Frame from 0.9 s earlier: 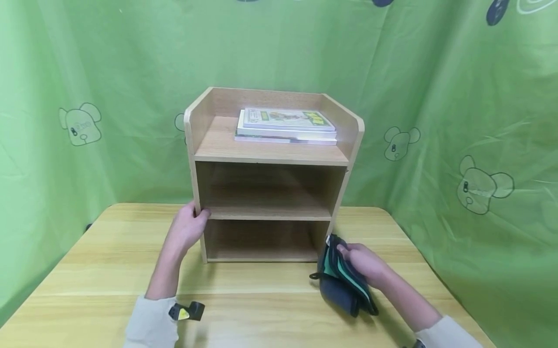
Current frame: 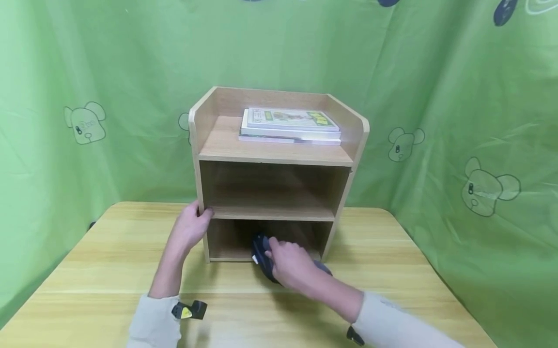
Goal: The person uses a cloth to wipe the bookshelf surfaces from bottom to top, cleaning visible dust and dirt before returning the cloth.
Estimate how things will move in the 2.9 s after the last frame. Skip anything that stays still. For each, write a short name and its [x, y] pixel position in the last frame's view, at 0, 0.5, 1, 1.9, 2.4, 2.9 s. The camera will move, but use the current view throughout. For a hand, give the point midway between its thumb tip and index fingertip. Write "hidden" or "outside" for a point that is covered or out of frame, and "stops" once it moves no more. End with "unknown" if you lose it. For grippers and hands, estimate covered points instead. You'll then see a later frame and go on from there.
dark blue folded cloth: [272, 261] [270, 285] stops
right hand: [284, 253] [263, 275] [264, 277] [339, 202] [348, 216] unknown

